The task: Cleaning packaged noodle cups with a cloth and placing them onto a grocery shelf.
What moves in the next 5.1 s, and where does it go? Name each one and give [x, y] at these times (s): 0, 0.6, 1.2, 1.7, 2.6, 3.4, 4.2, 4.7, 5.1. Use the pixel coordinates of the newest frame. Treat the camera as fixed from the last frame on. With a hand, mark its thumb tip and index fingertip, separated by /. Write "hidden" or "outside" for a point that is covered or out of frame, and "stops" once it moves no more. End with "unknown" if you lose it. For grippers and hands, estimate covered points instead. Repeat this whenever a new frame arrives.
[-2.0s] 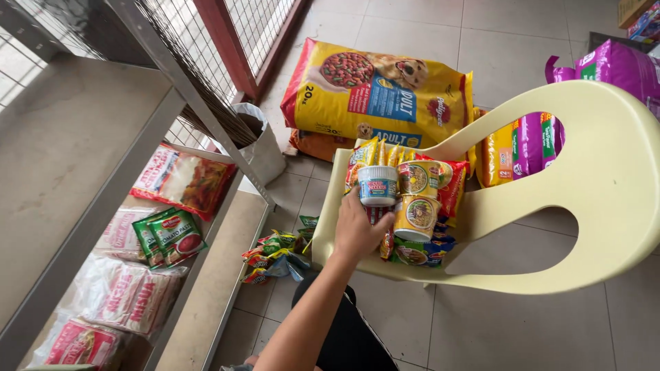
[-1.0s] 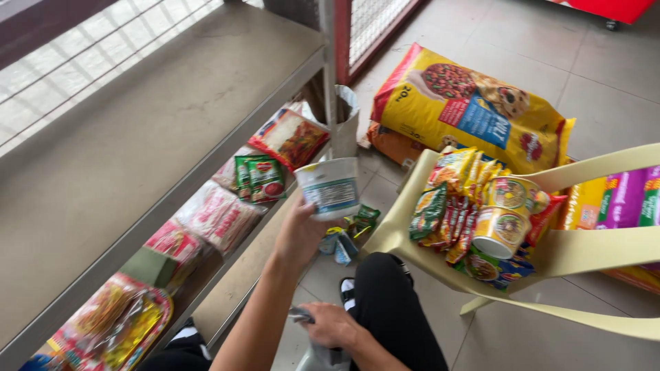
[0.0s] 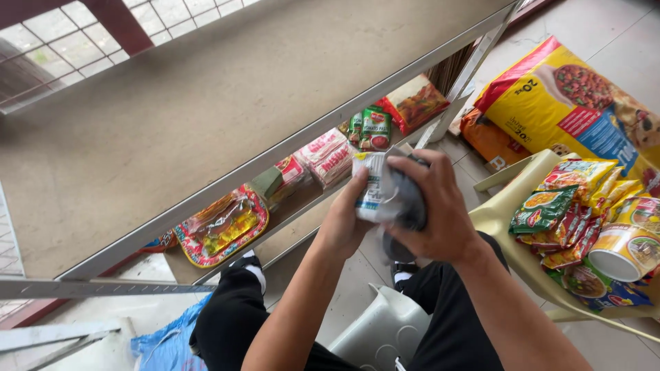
blue and white noodle cup: [373, 187] [389, 170] [382, 199] [362, 182] [368, 182] [377, 185] [389, 198] [384, 195] [391, 180]
gray cleaning cloth: [405, 198] [428, 173] [430, 176] [401, 177] [404, 177] [414, 181] [437, 166] [431, 161] [440, 140]
left hand: [359, 170]/[385, 168] [385, 153]/[400, 139] [360, 183]/[386, 174] [349, 165]/[378, 158] [360, 161]/[394, 155] [365, 163]/[393, 159] [368, 179]/[395, 179] [369, 175]/[391, 165] [377, 161]/[393, 151]
right hand: [385, 221]/[396, 161] [398, 204]/[446, 121] [405, 174]/[420, 127] [389, 231]/[403, 133] [380, 220]/[419, 131] [386, 199]/[426, 134] [413, 171]/[437, 151] [402, 180]/[432, 135] [413, 161]/[440, 125]

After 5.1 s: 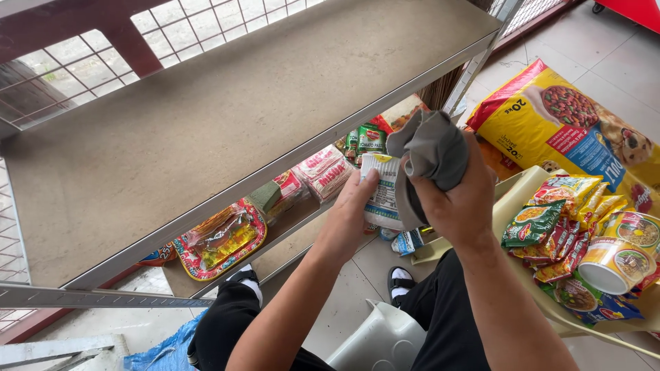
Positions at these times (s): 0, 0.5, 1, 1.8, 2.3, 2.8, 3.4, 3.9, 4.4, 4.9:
blue and white noodle cup: [384, 192] [376, 196] [374, 197] [367, 202] [362, 194] [363, 195] [368, 197] [367, 198] [364, 197] [362, 200]
gray cleaning cloth: [429, 155] [416, 162] [414, 179] [421, 157] [414, 149] [416, 147] [425, 149] [422, 151] [412, 160] [410, 171]
left hand: [370, 174]/[385, 165] [363, 175]/[383, 166] [360, 173]/[383, 160] [327, 184]/[373, 170] [317, 185]/[357, 166] [317, 186]/[360, 164] [320, 186]/[369, 163] [319, 188]/[365, 167] [319, 183]/[363, 164] [317, 188]/[358, 168]
right hand: [404, 174]/[429, 140] [394, 184]/[422, 144] [390, 210]/[428, 139] [413, 194]/[401, 195] [550, 216]/[493, 171] outside/[528, 321] [429, 319]/[422, 278] outside/[467, 235] [396, 210]/[420, 127] [443, 175]/[421, 159]

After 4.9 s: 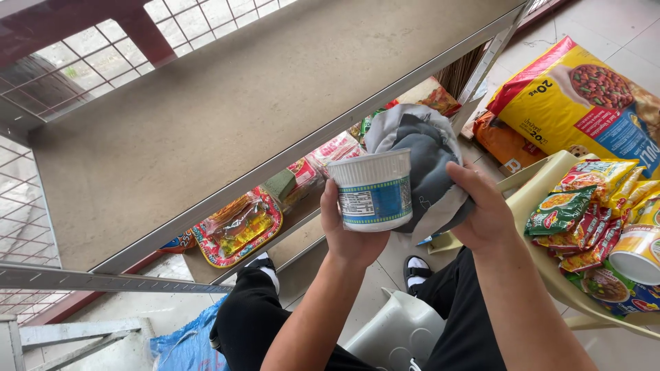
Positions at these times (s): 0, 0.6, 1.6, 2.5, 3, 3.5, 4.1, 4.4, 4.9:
blue and white noodle cup: [373, 192] hidden [383, 193] [380, 196] [362, 200] [362, 198] [378, 192] [373, 190] [383, 189]
gray cleaning cloth: [423, 160] [387, 191] [420, 160] [422, 177] [399, 194] [401, 199] [421, 162] [415, 173] [428, 154]
left hand: [327, 181]/[369, 159] [367, 176]/[400, 163] [354, 165]/[388, 160] [354, 167]/[387, 159] [346, 164]/[384, 156] [340, 163]/[378, 152] [347, 164]/[384, 160] stops
right hand: [457, 162]/[433, 146] [390, 261]/[390, 165] [403, 190]/[425, 141] [394, 196]/[423, 140] [395, 247]/[413, 145] [402, 281]/[410, 140] [402, 197]/[428, 137] [401, 200]/[429, 137] [406, 178]/[426, 142]

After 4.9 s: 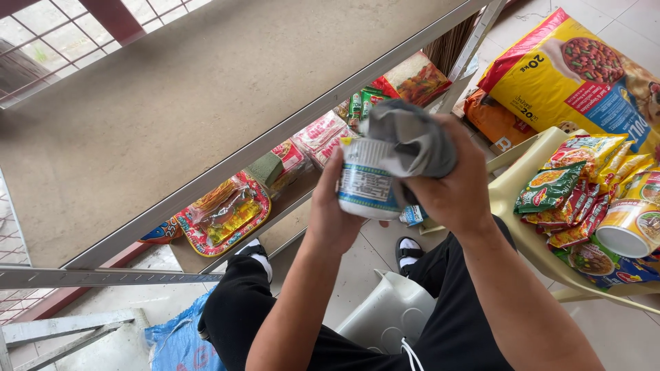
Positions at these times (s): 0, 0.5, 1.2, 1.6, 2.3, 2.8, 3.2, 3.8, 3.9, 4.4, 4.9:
blue and white noodle cup: [368, 179] [373, 185] [352, 187] [359, 184] [337, 184] [366, 189] [353, 194] [368, 194] [352, 200] [366, 208] [373, 200]
gray cleaning cloth: [412, 142] [414, 154] [389, 177] [409, 146] [377, 180] [409, 157] [387, 179] [398, 162] [384, 179] [391, 174] [396, 160]
left hand: [334, 153]/[371, 144] [343, 157]/[379, 151] [332, 157]/[362, 148] [326, 155]/[357, 145] [320, 155]/[362, 145] [338, 161]/[371, 153] [340, 164]/[365, 147] [349, 163]/[380, 157] [346, 167]/[375, 156] [346, 169]/[373, 160] [347, 163]/[378, 158]
right hand: [391, 168]/[410, 129] [397, 168]/[419, 131] [382, 203]/[399, 134] [389, 187]/[405, 135] [359, 231]/[409, 126] [378, 185]/[416, 119] [380, 229]/[387, 136] [396, 180]/[409, 131] [377, 208]/[398, 133] [393, 177]/[408, 136] [388, 175]/[409, 129]

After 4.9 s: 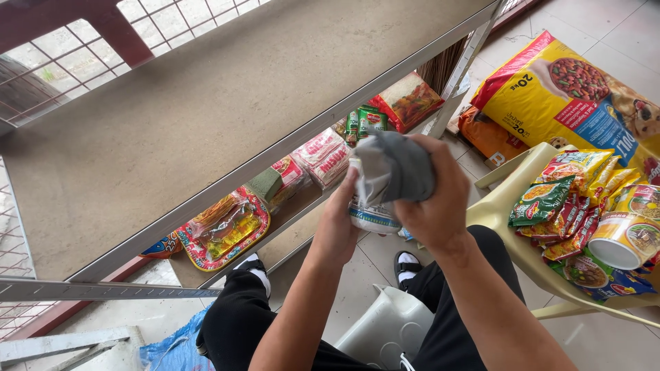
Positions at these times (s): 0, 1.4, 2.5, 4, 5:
blue and white noodle cup: [371, 208] [359, 199] [348, 200] hidden hidden
gray cleaning cloth: [393, 169] [397, 162] [378, 187] [368, 188] [380, 200]
left hand: [347, 173]/[376, 168] [334, 170]/[366, 166] [331, 168]/[360, 159] [332, 181]/[358, 166] [361, 179]/[376, 160]
right hand: [385, 184]/[405, 140] [387, 198]/[403, 143] [377, 221]/[389, 146] [368, 239]/[400, 142] [386, 251]/[397, 152]

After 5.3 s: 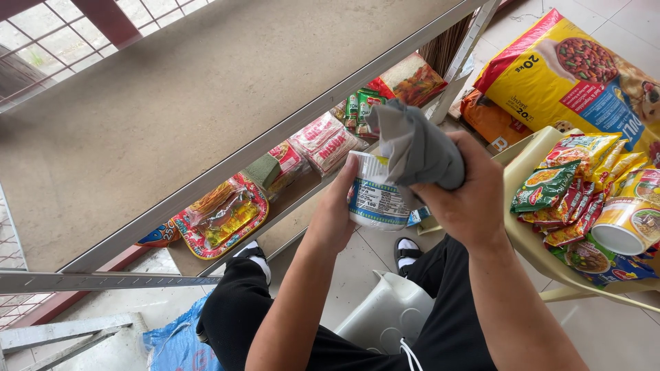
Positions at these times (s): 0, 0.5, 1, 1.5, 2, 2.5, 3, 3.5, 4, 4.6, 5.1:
blue and white noodle cup: [378, 193] [368, 180] [372, 187] [376, 187] [371, 188] [363, 187] [366, 185] [378, 184] [385, 184] [373, 183] [370, 183]
gray cleaning cloth: [417, 147] [421, 145] [435, 154] [416, 164] [404, 180] [397, 181] [401, 175] [408, 160] [434, 139] [410, 171] [404, 176]
left hand: [351, 160]/[384, 156] [336, 148]/[373, 142] [342, 155]/[377, 153] [351, 157]/[381, 157] [350, 156]/[381, 154] [343, 154]/[378, 152] [340, 156]/[375, 156] [354, 161]/[375, 163] [362, 164]/[375, 160] [351, 159]/[362, 153] [348, 159]/[372, 157]
right hand: [406, 184]/[425, 146] [413, 190]/[435, 134] [411, 183]/[430, 131] [388, 181]/[414, 138] [391, 206]/[402, 148] [387, 226]/[400, 136] [383, 233]/[413, 130] [392, 205]/[413, 131] [405, 187]/[423, 137] [385, 213]/[416, 136] [389, 217]/[410, 140]

